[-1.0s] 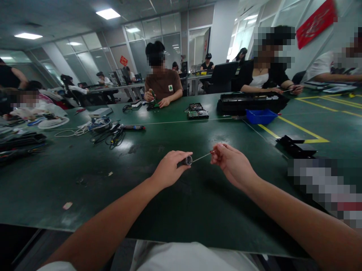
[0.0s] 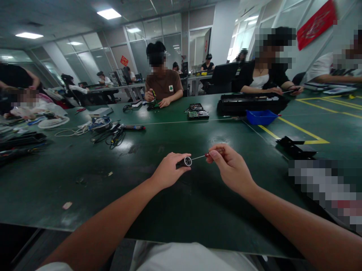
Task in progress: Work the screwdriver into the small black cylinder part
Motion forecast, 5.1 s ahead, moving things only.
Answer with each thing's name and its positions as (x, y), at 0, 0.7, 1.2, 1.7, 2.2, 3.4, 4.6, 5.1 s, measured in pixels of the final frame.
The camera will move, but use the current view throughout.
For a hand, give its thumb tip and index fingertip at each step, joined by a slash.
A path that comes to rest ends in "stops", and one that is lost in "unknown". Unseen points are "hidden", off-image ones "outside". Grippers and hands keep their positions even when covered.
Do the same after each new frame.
right hand: (211, 151)/(208, 152) (209, 147)/(214, 158) (209, 153)/(203, 158) (207, 157)/(201, 152) (209, 154)/(207, 151) (211, 147)/(208, 150) (208, 155)/(201, 154) (208, 156)/(202, 152)

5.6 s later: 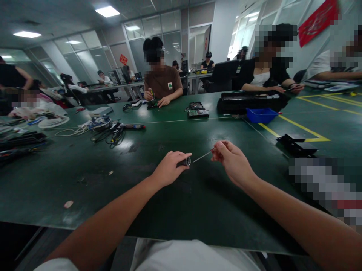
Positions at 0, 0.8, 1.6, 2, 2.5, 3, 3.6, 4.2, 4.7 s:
small screwdriver with red collar: (212, 151) (206, 156) (205, 158) (206, 158) (204, 156) (209, 151) (207, 154) (205, 157) (210, 152)
right hand: (216, 141)/(213, 147) (205, 151)/(211, 157) (206, 154)/(200, 153) (208, 152)/(204, 150) (206, 154)/(205, 151) (213, 143)/(211, 148) (207, 148)/(207, 153) (208, 152)/(203, 148) (215, 142)/(211, 148)

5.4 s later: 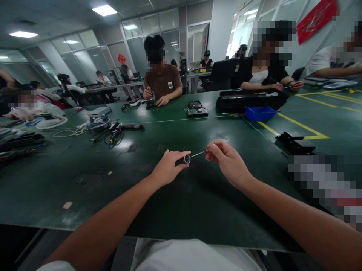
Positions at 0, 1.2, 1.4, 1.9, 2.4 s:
small black cylinder with silver rim: (184, 160) (183, 158) (179, 154) (190, 167) (185, 159)
small screwdriver with red collar: (206, 151) (208, 152) (212, 148) stops
small round metal insert: (187, 159) (186, 157) (198, 167) (198, 167) hidden
left hand: (187, 165)/(191, 153) (186, 164)/(189, 152) (183, 159)/(184, 149) (197, 172)/(196, 165) (190, 163)/(189, 160)
right hand: (210, 145)/(207, 149) (212, 146)/(209, 148) (217, 144)/(213, 146) (222, 142)/(217, 143) (220, 143)/(216, 144)

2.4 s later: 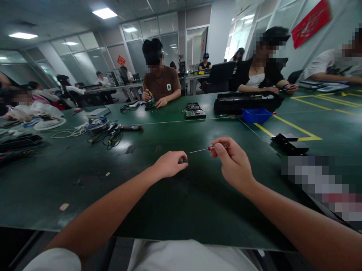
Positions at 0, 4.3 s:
small screwdriver with red collar: (210, 148) (204, 155)
right hand: (215, 144)/(211, 145) (205, 149)/(203, 152)

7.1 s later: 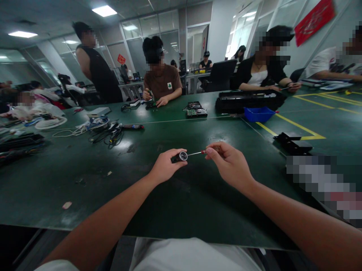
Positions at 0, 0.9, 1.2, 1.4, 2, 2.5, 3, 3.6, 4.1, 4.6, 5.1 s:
small black cylinder with silver rim: (180, 157) (180, 158) (181, 160) (180, 159) (181, 159) (181, 159) (181, 158) (182, 162) (183, 164) (177, 153) (187, 164)
small screwdriver with red collar: (204, 152) (202, 156) (204, 157) (202, 157) (204, 157) (202, 155) (210, 149) (206, 154) (203, 157) (206, 155) (210, 149)
small round metal insert: (184, 156) (184, 158) (185, 159) (183, 158) (184, 159) (184, 159) (184, 158) (187, 161) (189, 164) (195, 166) (195, 166)
left hand: (186, 163)/(187, 151) (185, 165)/(188, 153) (186, 165)/(189, 153) (185, 165)/(188, 152) (186, 165)/(188, 154) (186, 165)/(188, 153) (186, 164)/(189, 153) (187, 168)/(190, 156) (188, 171)/(192, 159) (184, 157)/(183, 147) (196, 168)/(194, 165)
right hand: (206, 149)/(205, 151) (206, 153)/(200, 149) (206, 150)/(201, 150) (205, 153)/(199, 149) (205, 151)/(201, 148) (204, 153)/(203, 148) (213, 143)/(211, 146) (208, 149)/(206, 150) (205, 154)/(204, 155) (208, 151)/(206, 152) (213, 145)/(211, 147)

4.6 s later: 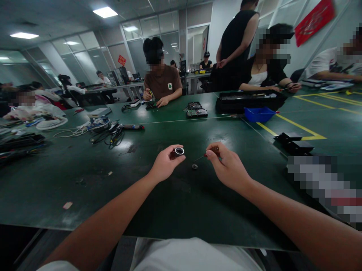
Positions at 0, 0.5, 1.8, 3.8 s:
small black cylinder with silver rim: (177, 153) (187, 164) (107, 140) hidden
left hand: (184, 157)/(183, 147) (196, 168)/(194, 165) (105, 130)/(112, 134) unknown
right hand: (208, 151)/(207, 152) (213, 146)/(211, 147) (212, 146)/(210, 148) (207, 150)/(205, 152)

